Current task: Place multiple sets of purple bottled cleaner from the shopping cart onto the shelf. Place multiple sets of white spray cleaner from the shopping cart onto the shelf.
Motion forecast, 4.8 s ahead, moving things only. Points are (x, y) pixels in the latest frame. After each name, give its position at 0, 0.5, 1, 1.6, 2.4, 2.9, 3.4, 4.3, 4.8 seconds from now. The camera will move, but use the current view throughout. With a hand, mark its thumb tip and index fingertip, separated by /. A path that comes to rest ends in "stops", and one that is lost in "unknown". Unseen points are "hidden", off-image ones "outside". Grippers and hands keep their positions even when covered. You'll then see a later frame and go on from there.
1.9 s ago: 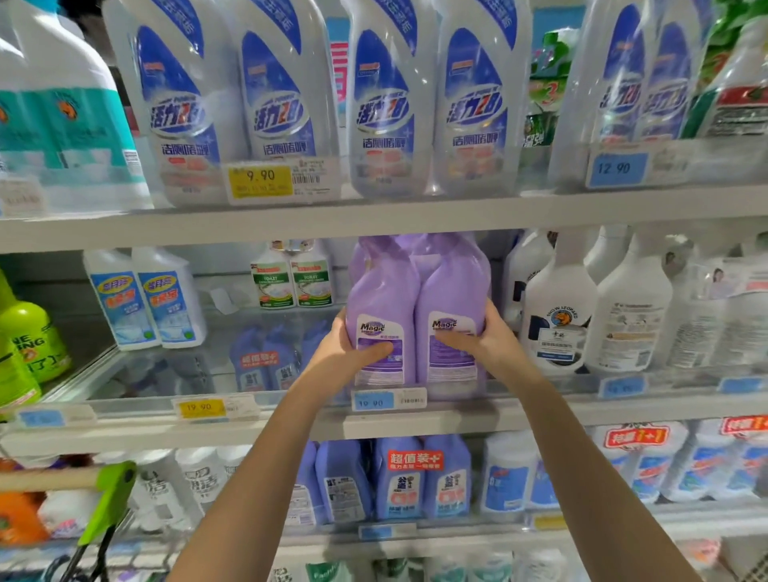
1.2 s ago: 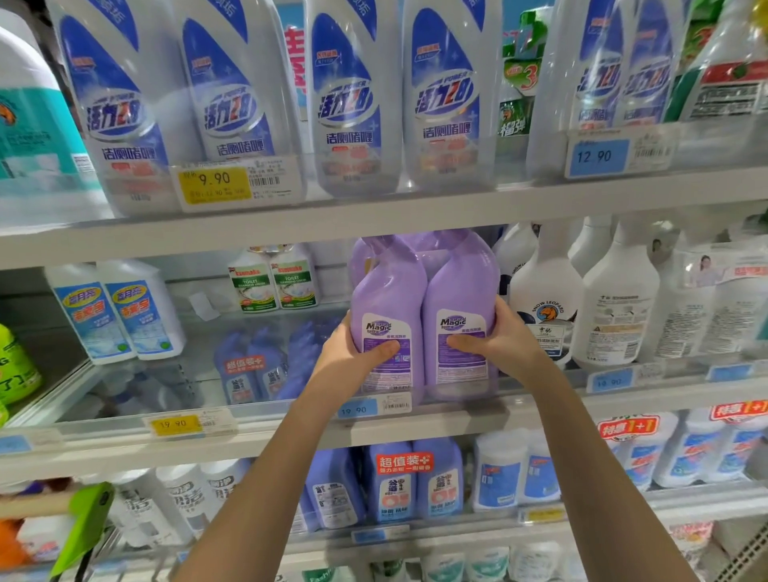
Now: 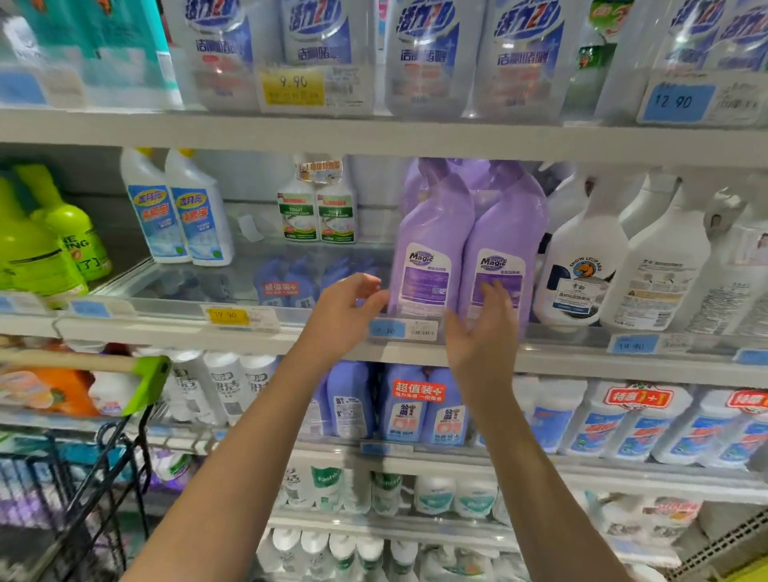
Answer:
left hand: (384, 290)/(385, 289) (30, 476)/(43, 489) outside outside outside outside outside outside outside
right hand: (446, 307)/(473, 289) (88, 444)/(95, 438) outside outside outside outside outside outside outside

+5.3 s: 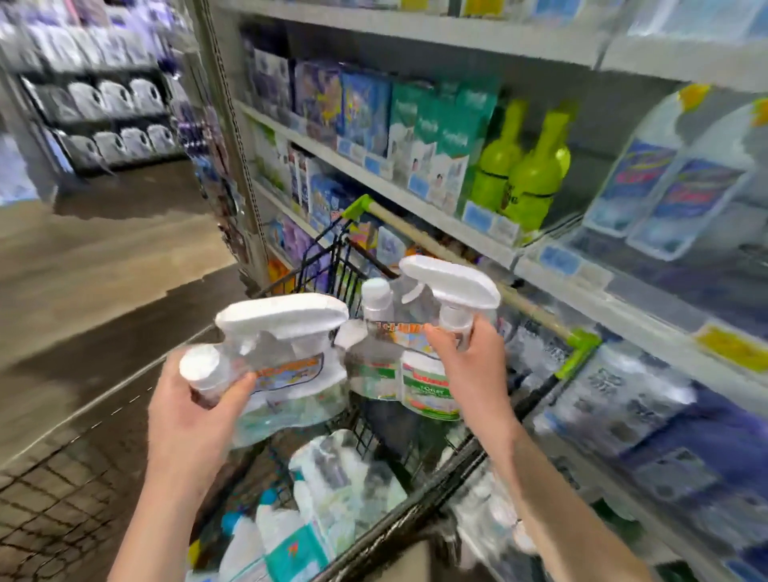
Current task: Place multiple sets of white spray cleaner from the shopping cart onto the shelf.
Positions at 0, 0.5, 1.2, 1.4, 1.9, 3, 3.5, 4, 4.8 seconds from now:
white spray cleaner twin pack: (408, 350) (645, 291) outside outside outside outside outside hidden hidden
white spray cleaner twin pack: (282, 372) (538, 282) outside outside outside outside outside outside outside
left hand: (250, 372)/(227, 355) (453, 288)/(445, 239) outside outside outside outside outside/(752, 244) outside/(751, 245) outside/(764, 252)
right hand: (428, 327)/(434, 311) (650, 280)/(688, 258) outside outside outside outside outside outside outside

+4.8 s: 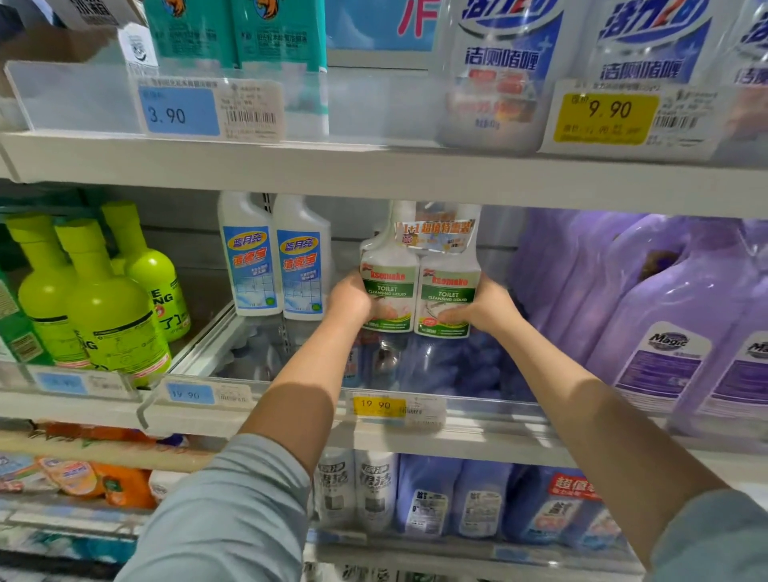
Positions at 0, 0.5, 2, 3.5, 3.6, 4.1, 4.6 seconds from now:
left hand: (401, 312)/(376, 286) (403, 304)/(377, 281) (376, 318)/(372, 307) outside outside outside outside
right hand: (435, 316)/(453, 284) (433, 305)/(450, 280) (411, 322)/(414, 323) outside outside outside outside

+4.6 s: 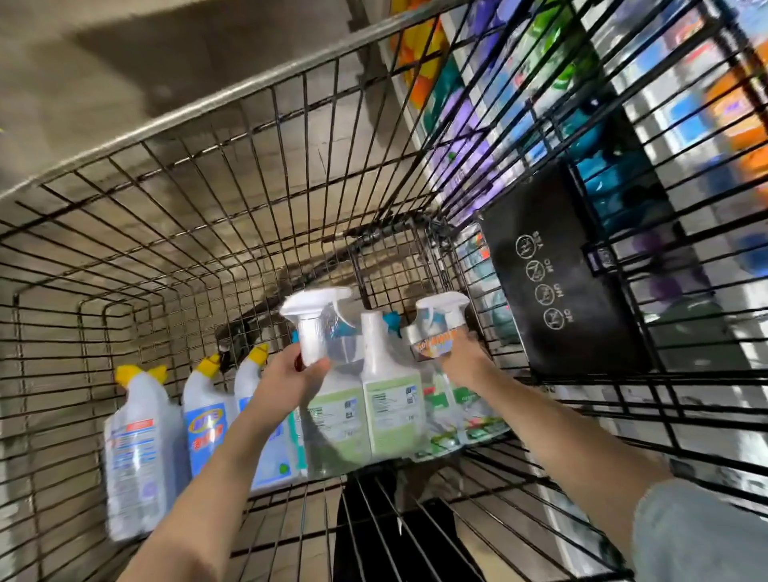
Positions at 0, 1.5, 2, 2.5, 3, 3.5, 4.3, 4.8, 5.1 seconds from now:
white spray cleaner twin pack: (358, 390) (310, 397) (538, 558) hidden hidden hidden hidden hidden hidden
white spray cleaner twin pack: (454, 378) (463, 389) outside hidden hidden hidden hidden hidden hidden
left hand: (329, 359)/(319, 371) (296, 391)/(268, 355) unknown
right hand: (439, 361)/(458, 332) (470, 349)/(491, 342) outside unknown

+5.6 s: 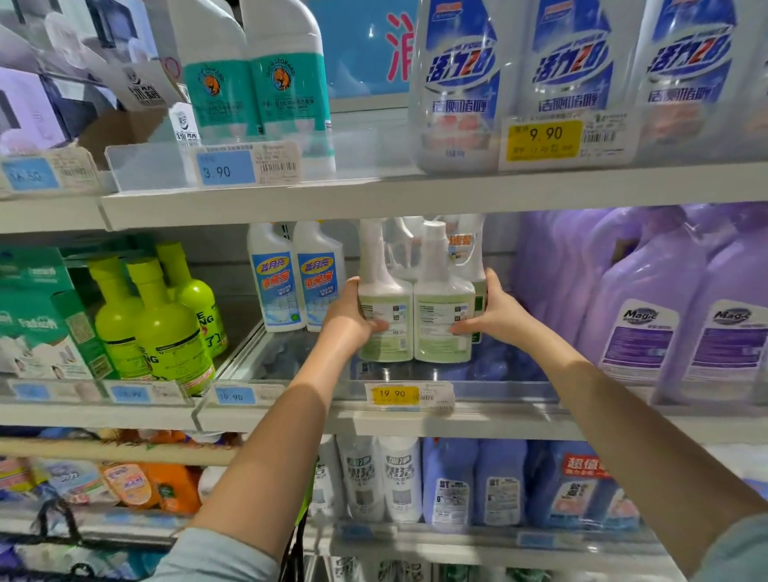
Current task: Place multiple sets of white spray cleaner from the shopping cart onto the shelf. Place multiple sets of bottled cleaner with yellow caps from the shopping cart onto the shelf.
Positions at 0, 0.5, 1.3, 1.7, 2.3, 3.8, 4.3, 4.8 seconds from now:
white spray cleaner twin pack: (415, 298) (427, 293) (437, 295) (441, 307) (440, 314) hidden hidden hidden
white spray cleaner twin pack: (466, 264) (465, 249) (428, 252) (428, 252) (428, 252) hidden hidden hidden
left hand: (390, 323)/(371, 286) (406, 320)/(380, 278) (411, 322)/(384, 278) (411, 338)/(386, 287) (405, 337)/(378, 302) unknown
right hand: (450, 330)/(476, 269) (453, 329)/(469, 287) (465, 333)/(469, 304) (469, 348)/(470, 319) (474, 352)/(481, 329) outside outside outside

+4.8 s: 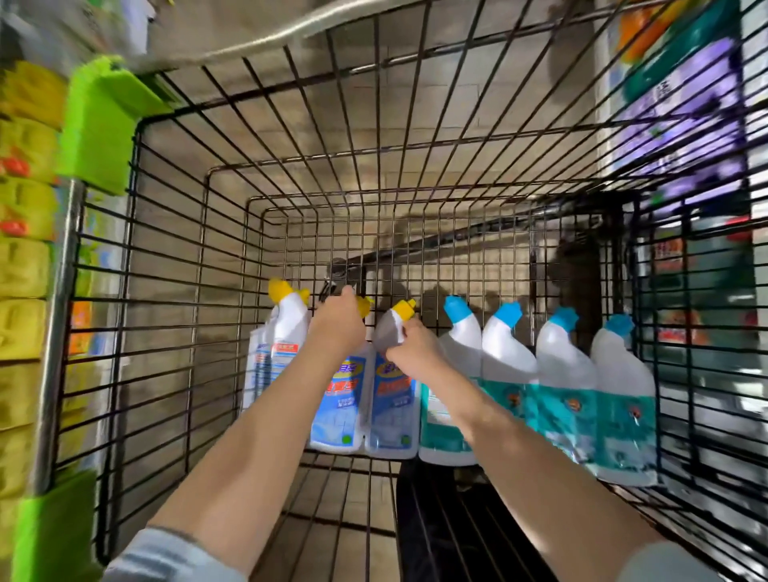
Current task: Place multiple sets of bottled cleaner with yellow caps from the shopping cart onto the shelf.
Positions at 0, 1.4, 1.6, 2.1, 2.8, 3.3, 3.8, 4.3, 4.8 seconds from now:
yellow-capped cleaner bottle: (341, 390) (320, 429) (314, 443) (335, 476) hidden hidden hidden hidden hidden
yellow-capped cleaner bottle: (394, 386) (384, 405) (388, 410) (434, 406) hidden hidden hidden hidden hidden
left hand: (351, 319)/(345, 295) (328, 409)/(319, 375) (325, 418)/(317, 383) (345, 417)/(334, 381) unknown
right hand: (388, 353)/(400, 336) (365, 393)/(390, 358) (375, 403)/(399, 360) (420, 409)/(441, 379) unknown

